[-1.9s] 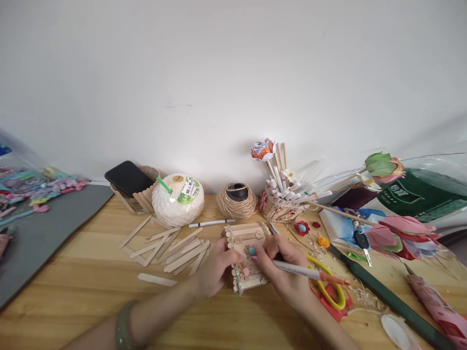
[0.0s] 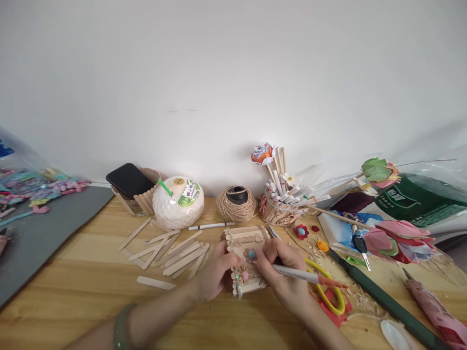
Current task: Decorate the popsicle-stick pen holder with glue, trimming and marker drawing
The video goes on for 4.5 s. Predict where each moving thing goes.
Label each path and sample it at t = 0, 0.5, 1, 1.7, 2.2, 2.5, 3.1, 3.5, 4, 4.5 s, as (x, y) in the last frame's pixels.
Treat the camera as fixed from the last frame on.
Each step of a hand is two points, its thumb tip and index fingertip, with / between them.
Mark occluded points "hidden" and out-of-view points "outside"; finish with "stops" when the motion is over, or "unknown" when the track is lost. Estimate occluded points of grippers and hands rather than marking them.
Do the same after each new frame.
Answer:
popsicle-stick pen holder with blue and pink flowers: (246, 260) (245, 260) (246, 255) (235, 272) (233, 294) (234, 283) (236, 274) (238, 275) (239, 269) (240, 273)
white marker with orange end: (300, 274) (300, 273) (322, 266) (300, 261) (272, 269) (273, 264) (274, 261) (277, 262) (277, 258) (315, 271)
left hand: (244, 260)/(247, 250) (244, 260)/(247, 250) (232, 255)/(238, 245) (221, 267)/(243, 257) (241, 262)/(256, 252) (234, 223)/(232, 254) (212, 291)/(243, 239) (216, 299)/(249, 240) (215, 292)/(234, 255) (217, 295)/(223, 266)
right hand: (257, 249)/(276, 271) (257, 249)/(275, 269) (276, 247)/(294, 270) (274, 236)/(267, 235) (250, 259)/(243, 241) (253, 252)/(250, 239) (256, 246)/(254, 238) (259, 245)/(255, 236) (260, 242)/(257, 234) (289, 239)/(279, 227)

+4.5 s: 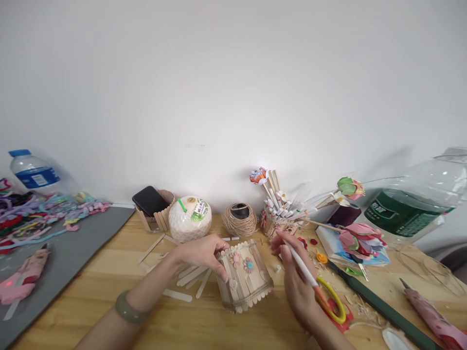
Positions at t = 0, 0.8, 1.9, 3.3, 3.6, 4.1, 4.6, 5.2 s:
white marker with orange end: (304, 268) (278, 245) (291, 270) (292, 268) (292, 268) (292, 268) (290, 266) (290, 264)
left hand: (227, 291)/(230, 271) (243, 285)/(254, 255) (248, 286)/(257, 259) (249, 284)/(259, 258) (249, 284)/(258, 258) stops
right hand: (283, 243)/(274, 235) (248, 247)/(257, 255) (253, 253)/(268, 275) (253, 251)/(268, 271) (253, 251)/(268, 273) (252, 253)/(267, 264) (253, 252)/(268, 273) (253, 250)/(268, 272)

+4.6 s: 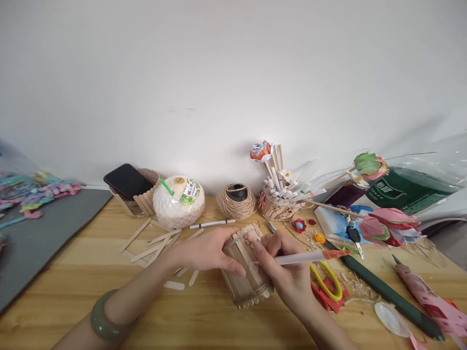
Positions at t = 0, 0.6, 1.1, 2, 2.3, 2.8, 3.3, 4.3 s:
right hand: (256, 241)/(273, 265) (256, 240)/(273, 264) (258, 239)/(275, 263) (261, 241)/(277, 266) (260, 242)/(278, 266) (259, 244)/(278, 269) (257, 250)/(277, 274) (256, 246)/(274, 270)

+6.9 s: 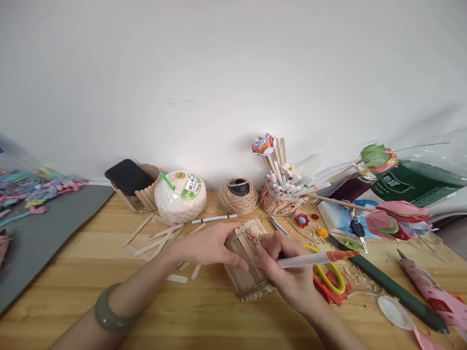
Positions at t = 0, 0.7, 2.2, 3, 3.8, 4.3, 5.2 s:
white marker with orange end: (306, 260) (307, 259) (320, 260) (311, 268) stops
right hand: (256, 246)/(278, 268) (258, 246)/(280, 270) (267, 238)/(289, 262) (259, 244)/(281, 271) stops

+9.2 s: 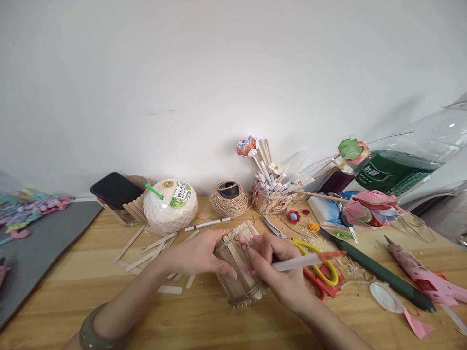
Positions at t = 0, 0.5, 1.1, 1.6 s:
popsicle-stick pen holder with blue and pink flowers: (240, 264) (233, 245) (233, 253) (251, 262)
white marker with orange end: (298, 262) (297, 238) (267, 230) (306, 266)
left hand: (241, 282)/(247, 252) (226, 266)/(234, 243) (219, 281)/(232, 249) (224, 261)/(225, 263)
right hand: (250, 246)/(274, 269) (265, 214)/(273, 224) (255, 220)/(247, 215) (283, 248)/(276, 237)

